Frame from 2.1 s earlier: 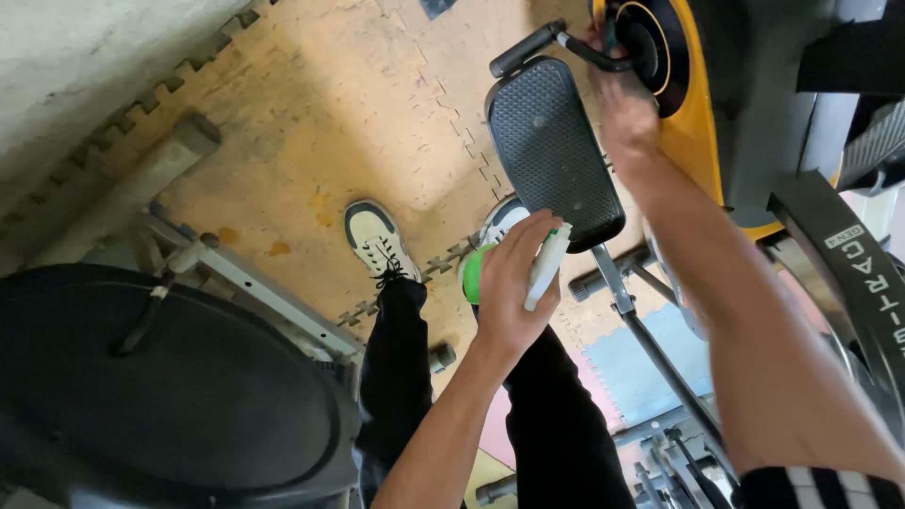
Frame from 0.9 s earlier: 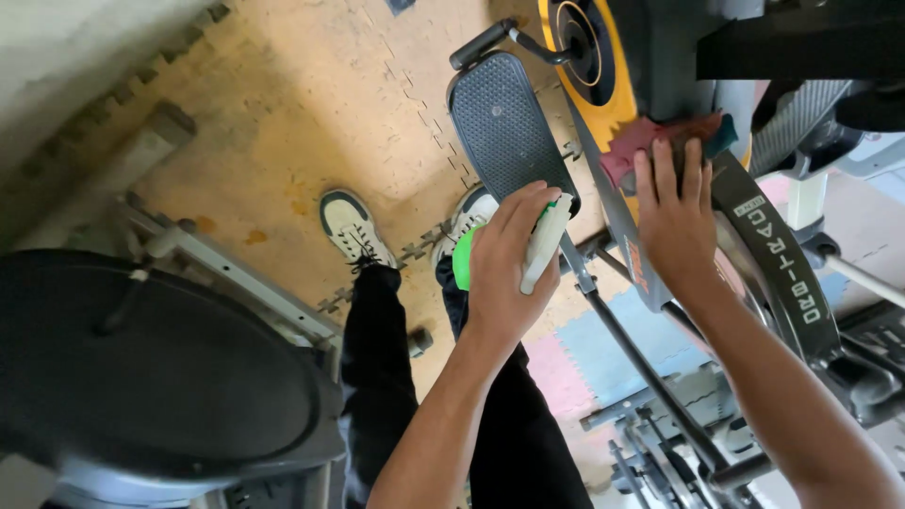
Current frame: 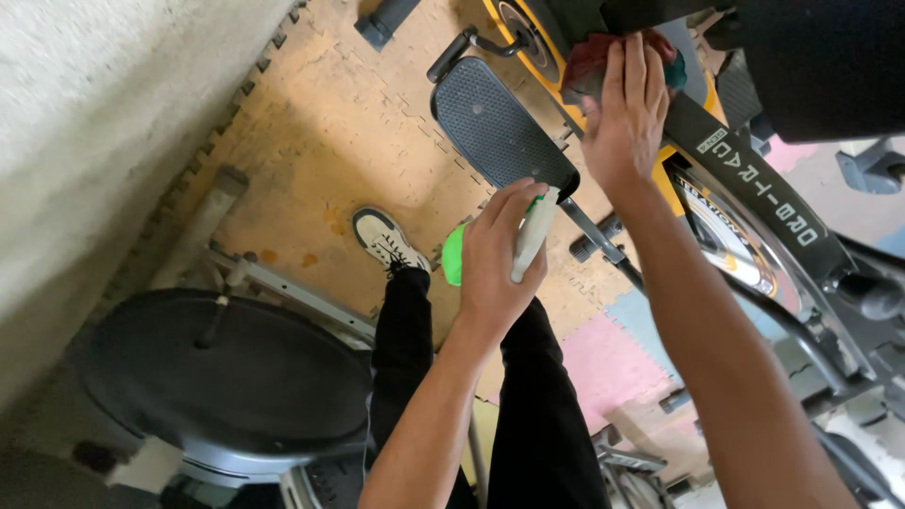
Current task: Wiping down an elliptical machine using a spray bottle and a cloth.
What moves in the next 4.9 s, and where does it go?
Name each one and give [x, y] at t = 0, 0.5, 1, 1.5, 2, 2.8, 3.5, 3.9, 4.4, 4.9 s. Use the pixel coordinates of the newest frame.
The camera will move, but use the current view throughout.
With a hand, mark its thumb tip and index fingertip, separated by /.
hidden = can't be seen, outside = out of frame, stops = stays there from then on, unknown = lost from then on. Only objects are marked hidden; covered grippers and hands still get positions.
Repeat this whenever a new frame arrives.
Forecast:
green spray bottle with white nozzle: [502, 246] [502, 248] [443, 236] [380, 213] [391, 180] [399, 196] [372, 181] [365, 174] [369, 169] [369, 167]
maroon, gray and teal cloth: [619, 66] [585, 54] [538, 58] [529, 85] [495, 4] [474, 98] [387, 52] [441, 118] [433, 111] [402, 44]
left hand: [535, 241]/[542, 187] [535, 232]/[537, 188] [464, 212]/[458, 174] [399, 196]/[383, 157] [402, 155]/[390, 137] [418, 167]/[408, 158] [387, 159]/[373, 137] [367, 155]/[354, 135] [372, 149]/[356, 124] [372, 146]/[358, 126]
right hand: [592, 98]/[622, 48] [555, 99]/[591, 44] [527, 123]/[502, 74] [532, 93]/[505, 62] [471, 41]/[462, 21] [476, 113]/[485, 79] [382, 65]/[387, 32] [446, 138]/[437, 107] [449, 141]/[423, 117] [407, 68]/[390, 40]

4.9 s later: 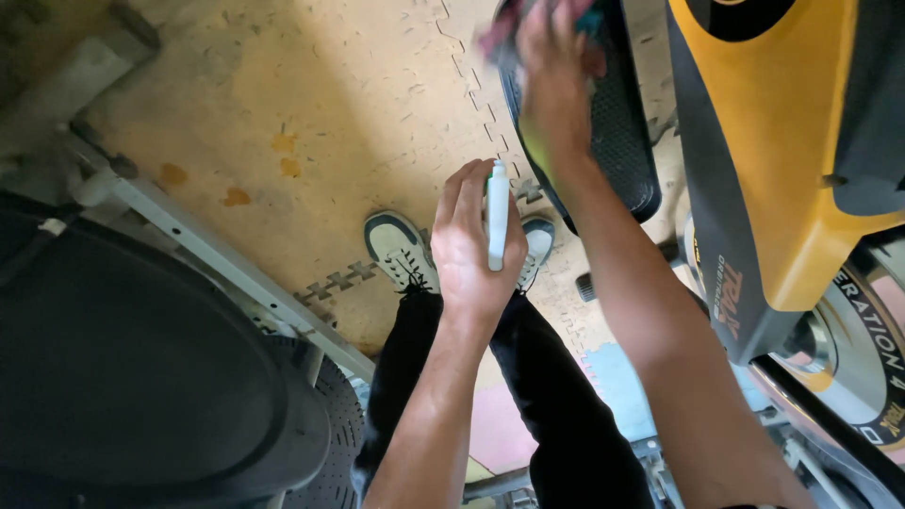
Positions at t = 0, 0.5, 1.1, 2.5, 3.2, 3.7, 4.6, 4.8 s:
green spray bottle with white nozzle: [491, 229] [491, 224] [482, 226] [480, 225] [473, 217] [470, 218] [483, 222] [479, 224]
maroon, gray and teal cloth: [537, 31] [533, 37] [566, 18] [508, 52] [551, 132] [528, 134] [513, 70] [535, 20]
left hand: [501, 197]/[487, 161] [503, 194]/[488, 155] [492, 193]/[479, 157] [492, 198]/[475, 154] [498, 201]/[474, 145] [495, 198]/[474, 147] [508, 202]/[491, 151] [504, 202]/[488, 153]
right hand: [530, 66]/[522, 21] [573, 44]/[531, 12] [563, 62]/[582, 35] [508, 99]/[491, 44] [540, 178]/[538, 122] [517, 171]/[518, 120] [538, 91]/[526, 44] [539, 16]/outside

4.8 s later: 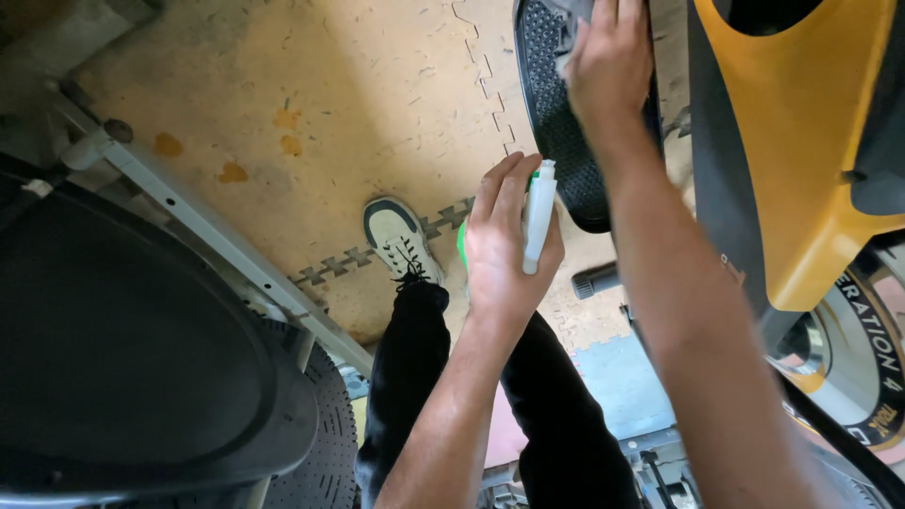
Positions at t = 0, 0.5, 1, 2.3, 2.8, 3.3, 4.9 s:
green spray bottle with white nozzle: [518, 228] [519, 227] [526, 229] [535, 230] [532, 228] [524, 225] [518, 184]
maroon, gray and teal cloth: [577, 20] [580, 27] [618, 152] [546, 141] [557, 139] [547, 106] [513, 6]
left hand: [544, 206]/[534, 155] [544, 210]/[534, 159] [552, 214]/[546, 161] [549, 216]/[548, 167] [545, 210]/[542, 163] [540, 214]/[535, 160] [542, 174]/[528, 105]
right hand: [581, 16]/outside [585, 49]/outside [609, 167]/[649, 135] [546, 170]/[563, 125] [552, 172]/[557, 121] [546, 141]/[552, 90] [531, 11]/outside

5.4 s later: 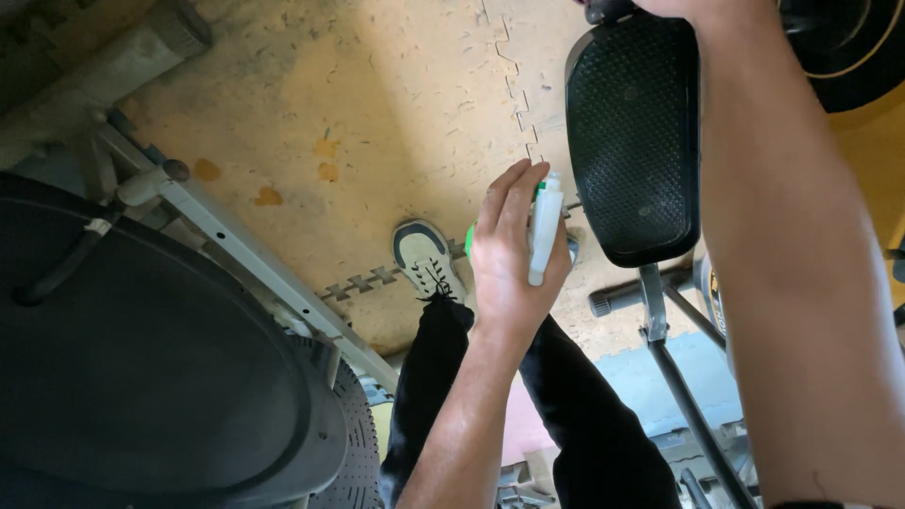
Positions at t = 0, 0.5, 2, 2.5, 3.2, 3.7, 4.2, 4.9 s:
green spray bottle with white nozzle: [525, 236] [522, 224] [517, 265] [504, 271] [495, 272] [495, 274] [498, 269] [504, 263]
maroon, gray and teal cloth: hidden hidden [662, 142] [653, 127] [599, 108] [566, 86] [518, 61] [569, 51]
left hand: [551, 225]/[541, 163] [551, 216]/[540, 151] [530, 247]/[527, 208] [517, 252]/[509, 221] [518, 266]/[510, 222] [517, 260]/[510, 219] [524, 263]/[515, 214] [529, 261]/[519, 207]

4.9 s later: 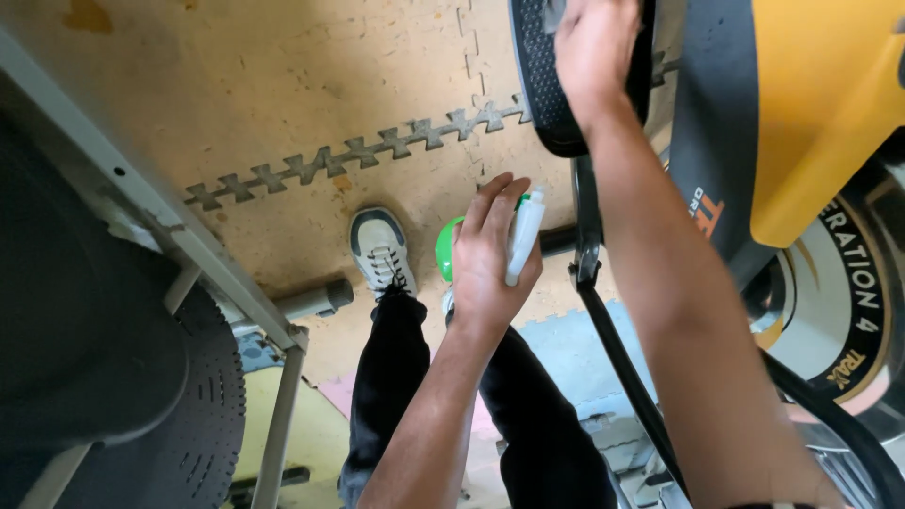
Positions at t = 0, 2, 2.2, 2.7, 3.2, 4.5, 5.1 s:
green spray bottle with white nozzle: [499, 243] [502, 236] [508, 237] [515, 242] [520, 243] stops
maroon, gray and teal cloth: [560, 14] outside [527, 22] [620, 36] [623, 116] [684, 139] [669, 128]
left hand: [526, 242]/[522, 180] [530, 233]/[530, 175] [533, 235]/[537, 175] [542, 241]/[546, 182] [546, 252]/[553, 189] [551, 237]/[552, 181] [553, 237]/[555, 188]
right hand: [584, 17]/[577, 3] [540, 4]/outside [529, 69]/[516, 43] [648, 31]/[661, 6] [597, 140]/[649, 136] [649, 179]/[662, 132] [658, 177]/[665, 125]

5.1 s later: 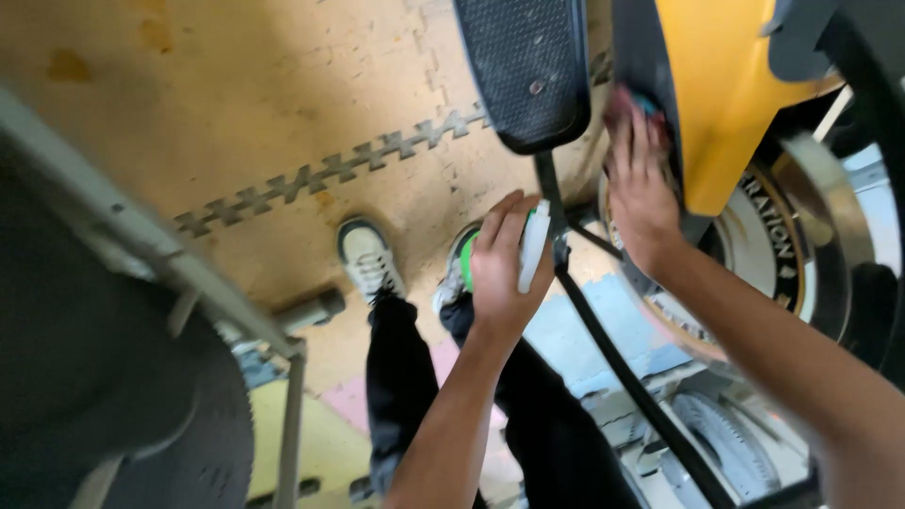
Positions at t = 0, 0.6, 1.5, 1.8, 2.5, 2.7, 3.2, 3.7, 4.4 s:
green spray bottle with white nozzle: [512, 253] [517, 263] [538, 271] [543, 269] [582, 258] [601, 256] [601, 250] [587, 264] [538, 309]
maroon, gray and teal cloth: [635, 119] [638, 174] [630, 25] [628, 162] [678, 19] [670, 30] [654, 55] [636, 169] [602, 182]
left hand: [539, 241]/[535, 195] [544, 251]/[543, 205] [561, 263]/[568, 214] [576, 260]/[581, 209] [606, 241]/[620, 180] [623, 238]/[641, 174] [627, 232]/[645, 167] [611, 254]/[626, 194] [560, 299]/[563, 248]
right hand: [632, 166]/[632, 117] [626, 213]/[627, 168] [630, 105]/[619, 50] [612, 203]/[617, 164] [654, 74]/[678, 11] [657, 7]/outside [624, 103]/[628, 42] [589, 191]/[615, 151] [594, 219]/[586, 184]

